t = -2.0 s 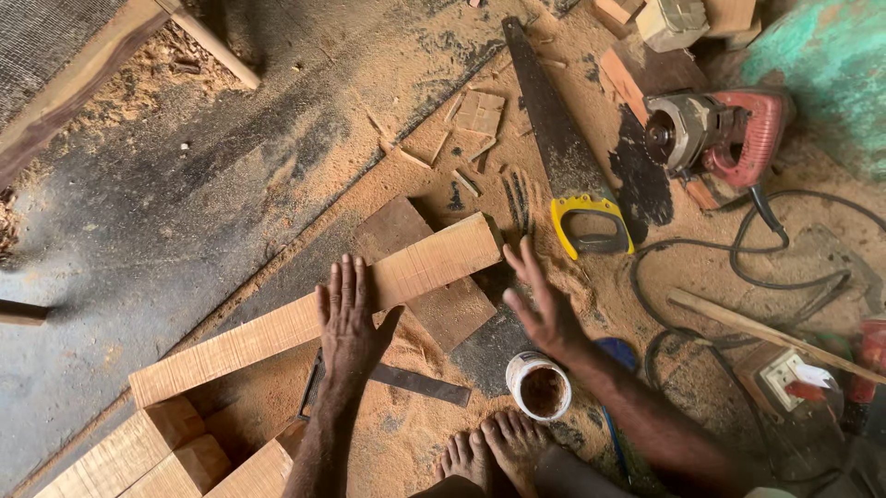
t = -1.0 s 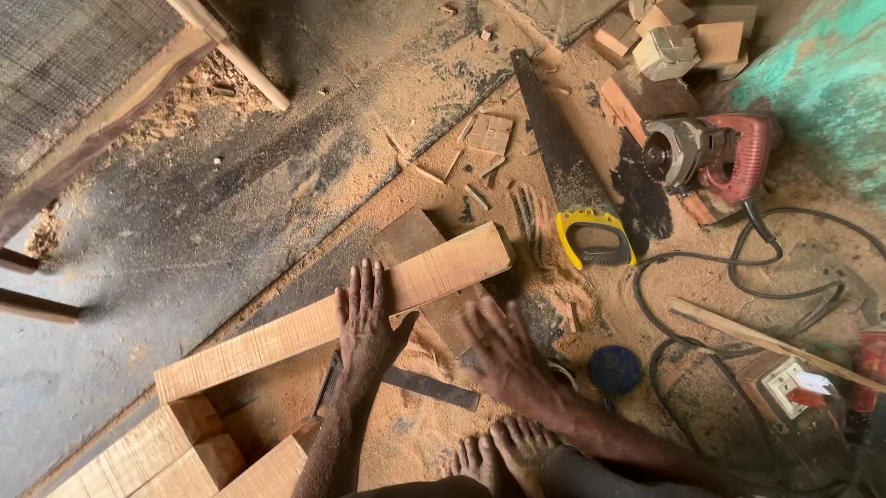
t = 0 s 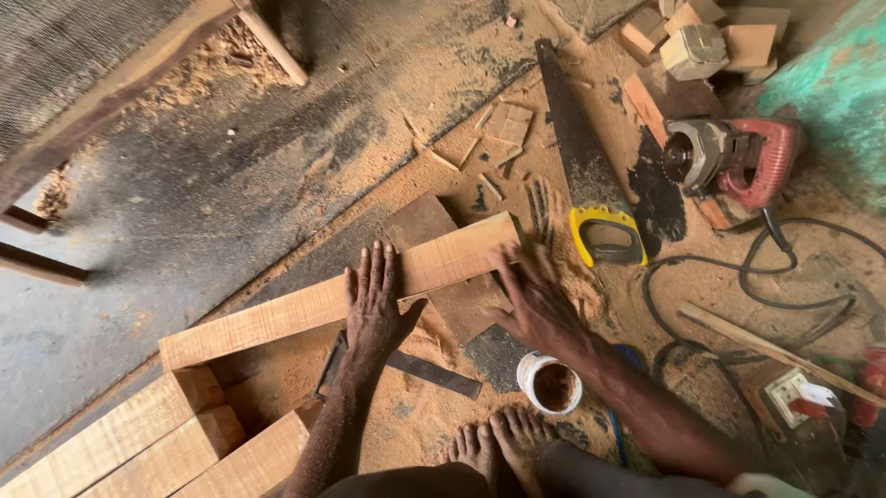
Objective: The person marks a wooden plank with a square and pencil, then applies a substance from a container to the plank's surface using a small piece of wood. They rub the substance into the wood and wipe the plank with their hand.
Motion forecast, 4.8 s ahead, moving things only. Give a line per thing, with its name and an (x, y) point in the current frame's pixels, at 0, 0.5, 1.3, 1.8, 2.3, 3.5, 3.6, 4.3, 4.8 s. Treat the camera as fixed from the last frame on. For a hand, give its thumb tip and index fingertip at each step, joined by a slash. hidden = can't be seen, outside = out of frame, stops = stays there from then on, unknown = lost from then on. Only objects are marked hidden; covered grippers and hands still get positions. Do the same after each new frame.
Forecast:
left hand: (427, 300)/(388, 248) (424, 293)/(379, 241) (445, 265)/(396, 222) (494, 236)/(437, 194) (472, 239)/(427, 196) (493, 261)/(480, 201) (502, 252)/(494, 193) (516, 264)/(528, 217) (458, 251)/(432, 208)
right hand: (488, 317)/(503, 253) (485, 290)/(508, 227) (563, 222)/(591, 179) (595, 280)/(616, 245) (609, 278)/(605, 261) (648, 275)/(634, 262) (644, 273)/(628, 261) (635, 266)/(606, 259) (658, 274)/(633, 268)

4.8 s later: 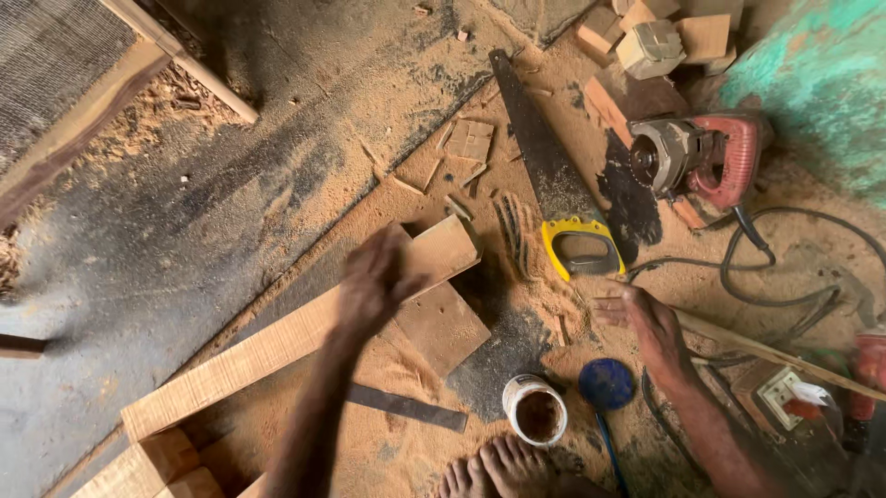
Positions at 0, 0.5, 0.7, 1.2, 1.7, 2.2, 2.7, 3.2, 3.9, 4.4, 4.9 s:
long pale wooden beam with pencil marks: (302, 331) (310, 323) (293, 325) (319, 368) (335, 365) (324, 364) (279, 341) (181, 310) stops
long pale wooden beam: (188, 487) (188, 487) (188, 487) (188, 487) (188, 487) (188, 487) (188, 487) (188, 487) (188, 487) (188, 487) outside
long pale wooden beam: (253, 490) (253, 490) (253, 490) (253, 490) (253, 490) (253, 490) (253, 490) (253, 490) (253, 490) outside outside
left hand: (424, 279)/(396, 234) (492, 289)/(467, 225) (527, 310)/(525, 244) (427, 375)/(397, 324) (420, 395)/(390, 336) (567, 394)/(564, 321) (411, 286)/(382, 234) (339, 408)/(277, 374) (177, 486)/(113, 468) outside outside/(164, 465)
right hand: (634, 288)/(610, 280) (620, 288)/(590, 279) (659, 274)/(623, 264) (568, 277)/(546, 265) (536, 303)/(521, 283) (582, 269)/(562, 259) (594, 285)/(569, 273) (544, 265)/(526, 259) (507, 257)/(495, 253) (508, 259)/(493, 255) (547, 236)/(528, 239)

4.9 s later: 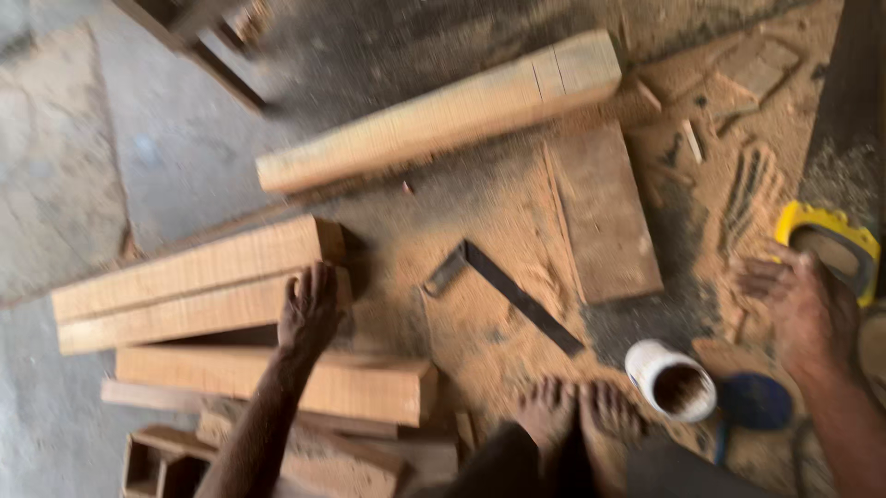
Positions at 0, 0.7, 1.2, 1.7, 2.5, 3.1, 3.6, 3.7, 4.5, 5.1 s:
long pale wooden beam: (201, 313) (346, 301) (482, 267) (471, 265) (472, 269) (470, 275) (469, 262) (473, 265) (475, 268) (483, 264)
left hand: (343, 315)/(333, 268) (536, 292)/(529, 214) (536, 286)/(510, 218) (533, 280)/(504, 215) (551, 260)/(541, 210) (638, 311)/(649, 238) (542, 278)/(520, 216) (544, 277)/(521, 216) (551, 276)/(530, 216) (550, 278)/(530, 218)
right hand: (808, 259)/(768, 251) (773, 327)/(737, 307) (690, 307)/(699, 272) (621, 269)/(660, 212) (710, 289)/(727, 264) (747, 302)/(762, 271) (747, 249)/(778, 206) (737, 250)/(763, 207) (660, 254)/(698, 207) (604, 281)/(639, 230)

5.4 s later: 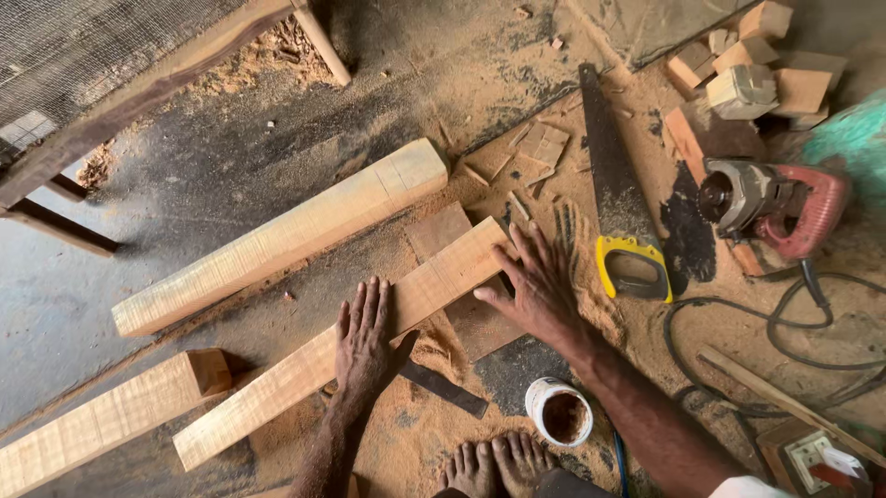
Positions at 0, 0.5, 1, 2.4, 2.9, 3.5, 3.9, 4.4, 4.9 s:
long pale wooden beam: (346, 342) (351, 339) (359, 338) (348, 359) (347, 344) (353, 356) (343, 352) stops
left hand: (419, 332)/(384, 283) (460, 320)/(425, 260) (499, 322)/(474, 261) (438, 328)/(398, 275) (439, 324)/(396, 273) (436, 324)/(396, 272) (433, 328)/(390, 275) (429, 325)/(386, 275) (405, 348)/(364, 288)
right hand: (481, 297)/(499, 243) (576, 271)/(583, 243) (579, 308)/(575, 297) (520, 297)/(503, 252) (497, 292)/(488, 256) (485, 295)/(473, 271) (471, 302)/(459, 280) (538, 260)/(532, 226) (418, 369)/(415, 312)

